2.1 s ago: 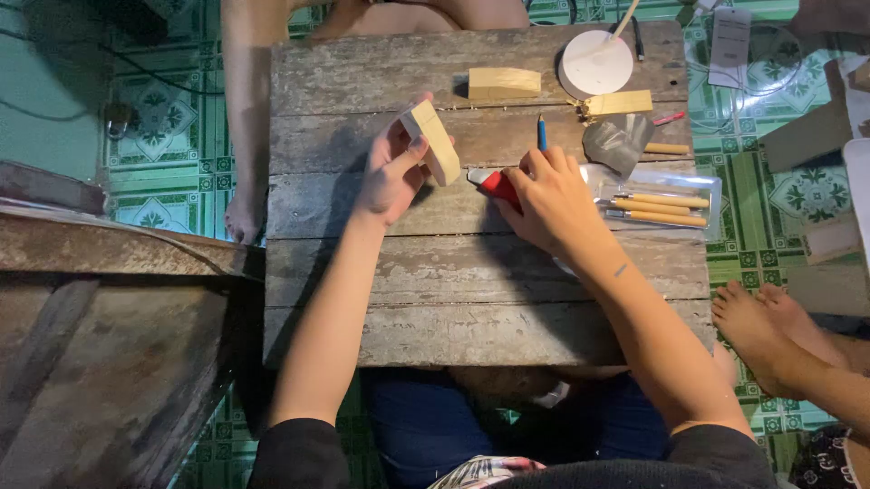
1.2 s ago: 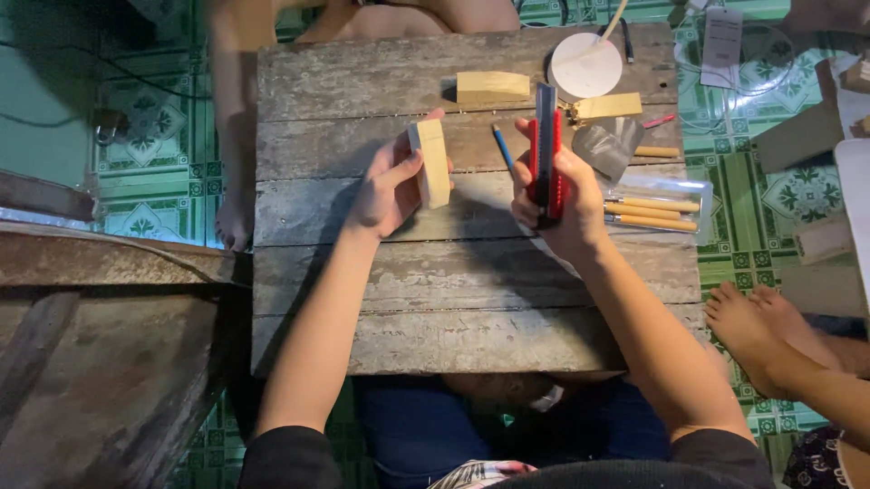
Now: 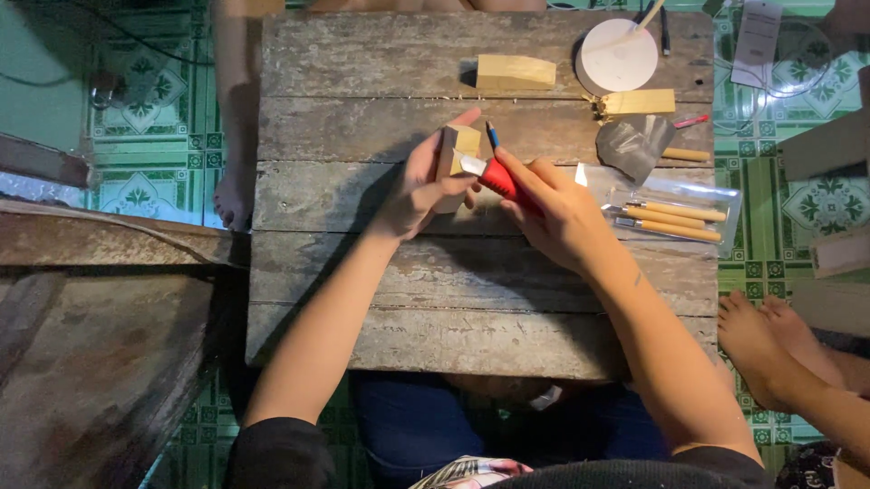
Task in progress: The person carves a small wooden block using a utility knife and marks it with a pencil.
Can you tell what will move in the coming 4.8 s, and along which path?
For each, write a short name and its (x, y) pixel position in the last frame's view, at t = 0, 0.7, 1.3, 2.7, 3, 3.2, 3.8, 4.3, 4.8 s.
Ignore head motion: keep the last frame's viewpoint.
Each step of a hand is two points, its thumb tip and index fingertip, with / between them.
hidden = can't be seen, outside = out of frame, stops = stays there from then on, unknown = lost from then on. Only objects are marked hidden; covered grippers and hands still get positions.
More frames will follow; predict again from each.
left hand: (477, 182)/(477, 111) (491, 176)/(481, 122) (492, 176)/(483, 128) (495, 167)/(487, 136) (491, 168)/(484, 138) (489, 164)/(484, 138) (488, 161)/(487, 139) (487, 161)/(481, 141) (486, 175)/(480, 131)

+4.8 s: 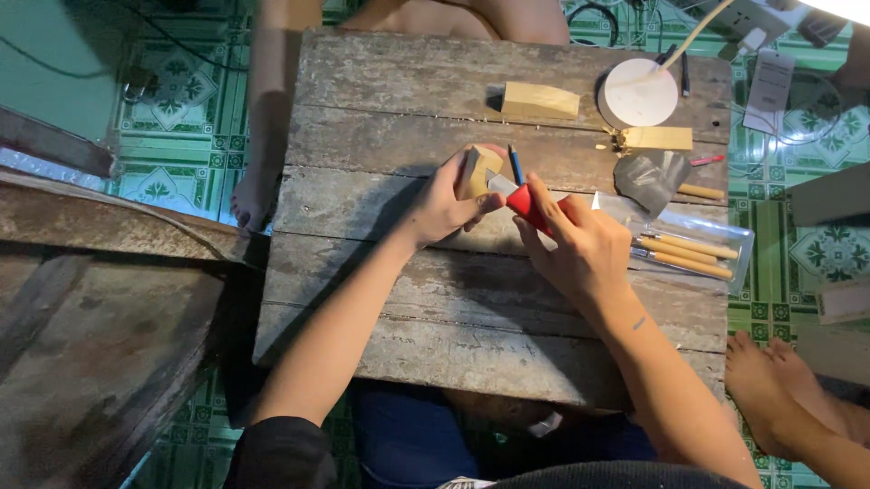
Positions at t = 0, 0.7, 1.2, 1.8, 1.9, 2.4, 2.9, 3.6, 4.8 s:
left hand: (509, 197)/(505, 155) (507, 196)/(507, 161) (512, 191)/(508, 164) (513, 193)/(506, 169) (515, 191)/(509, 168) (509, 193)/(502, 167) (508, 201)/(500, 165) (505, 205)/(506, 170) (512, 203)/(499, 175)

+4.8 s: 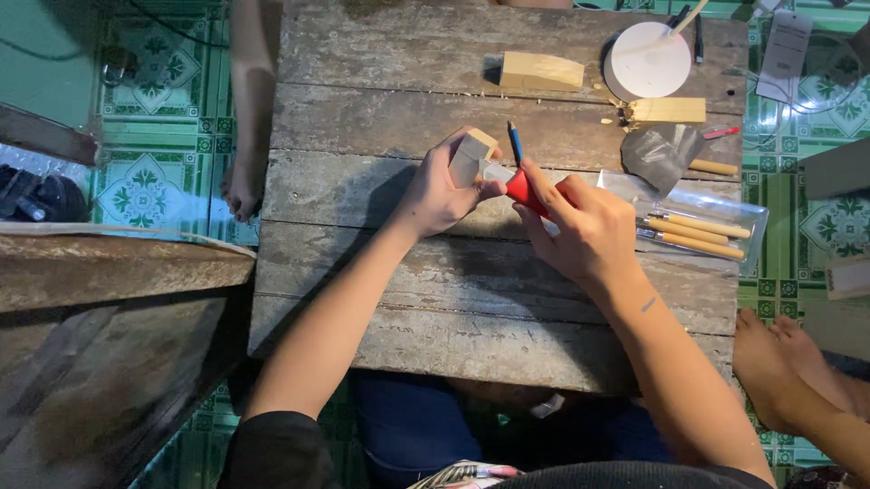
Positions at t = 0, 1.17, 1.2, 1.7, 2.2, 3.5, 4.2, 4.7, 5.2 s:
red utility knife: (525, 190) (539, 170) (541, 170) (528, 190) (528, 191) (528, 189) stops
right hand: (530, 204)/(526, 166) (537, 187)/(543, 144) (539, 185)/(546, 143) (531, 204)/(526, 164) stops

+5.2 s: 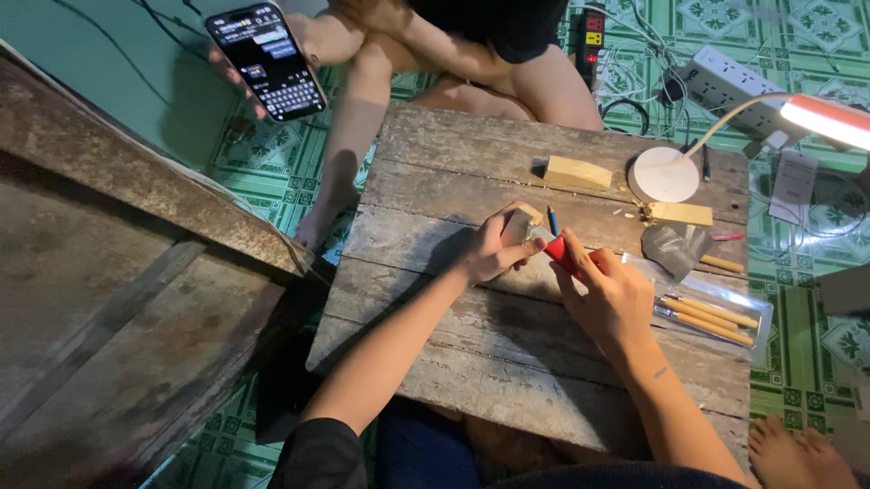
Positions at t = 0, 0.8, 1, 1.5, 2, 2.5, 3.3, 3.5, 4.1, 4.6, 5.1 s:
left hand: (548, 241)/(544, 227) (555, 236)/(539, 222) (554, 247)/(537, 234) (553, 242)/(536, 233) (553, 236)/(539, 234) (553, 246)/(546, 233) (552, 255)/(538, 247) (553, 247)/(535, 244) (552, 234)/(540, 237) (555, 236)/(543, 239) (554, 237)/(537, 242)

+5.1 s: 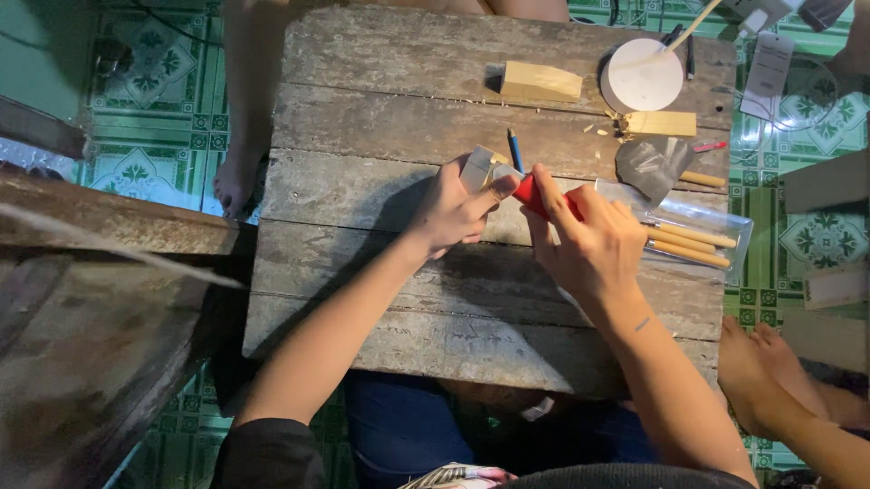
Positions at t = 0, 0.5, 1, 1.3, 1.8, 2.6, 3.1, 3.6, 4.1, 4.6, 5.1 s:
red utility knife: (534, 194) (533, 194) (529, 195) (540, 193) (555, 196) (547, 194) (552, 195) (554, 195) (548, 196) (544, 196) (547, 184)
left hand: (518, 177)/(497, 184) (517, 169)/(502, 176) (511, 168)/(501, 180) (524, 177)/(505, 182) (526, 196)/(500, 209) (518, 189)/(506, 192) (526, 197)/(510, 187) (517, 204)/(510, 178) (524, 208)/(515, 172) (523, 185)/(491, 182) (523, 176)/(497, 191)
right hand: (536, 205)/(533, 167) (530, 205)/(536, 167) (526, 207)/(530, 168) (545, 206)/(536, 169) (563, 203)/(546, 174) (535, 209)/(534, 170) (545, 213)/(544, 178) (549, 211)/(547, 176) (547, 212)/(541, 178) (546, 209)/(538, 174) (548, 199)/(549, 161)

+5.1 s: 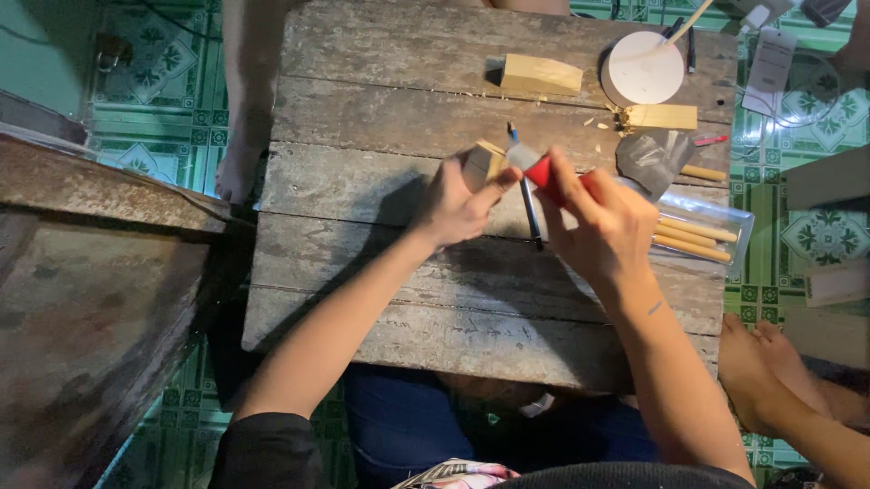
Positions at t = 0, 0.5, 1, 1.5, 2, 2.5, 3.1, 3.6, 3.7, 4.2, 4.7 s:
red utility knife: (546, 174) (544, 189) (540, 190) (539, 178) (540, 193) (537, 191) (534, 197) stops
left hand: (521, 166)/(496, 181) (528, 187)/(499, 171) (525, 179)/(500, 172) (520, 171)/(498, 176) (521, 189)/(498, 176) (517, 185)/(500, 181) (521, 196)/(496, 179) (515, 188)/(504, 169) stops
right hand: (547, 190)/(548, 150) (545, 203)/(536, 169) (543, 202)/(533, 166) (547, 191)/(539, 156) (542, 205)/(534, 170) (535, 208)/(533, 169) (532, 210)/(528, 173) stops

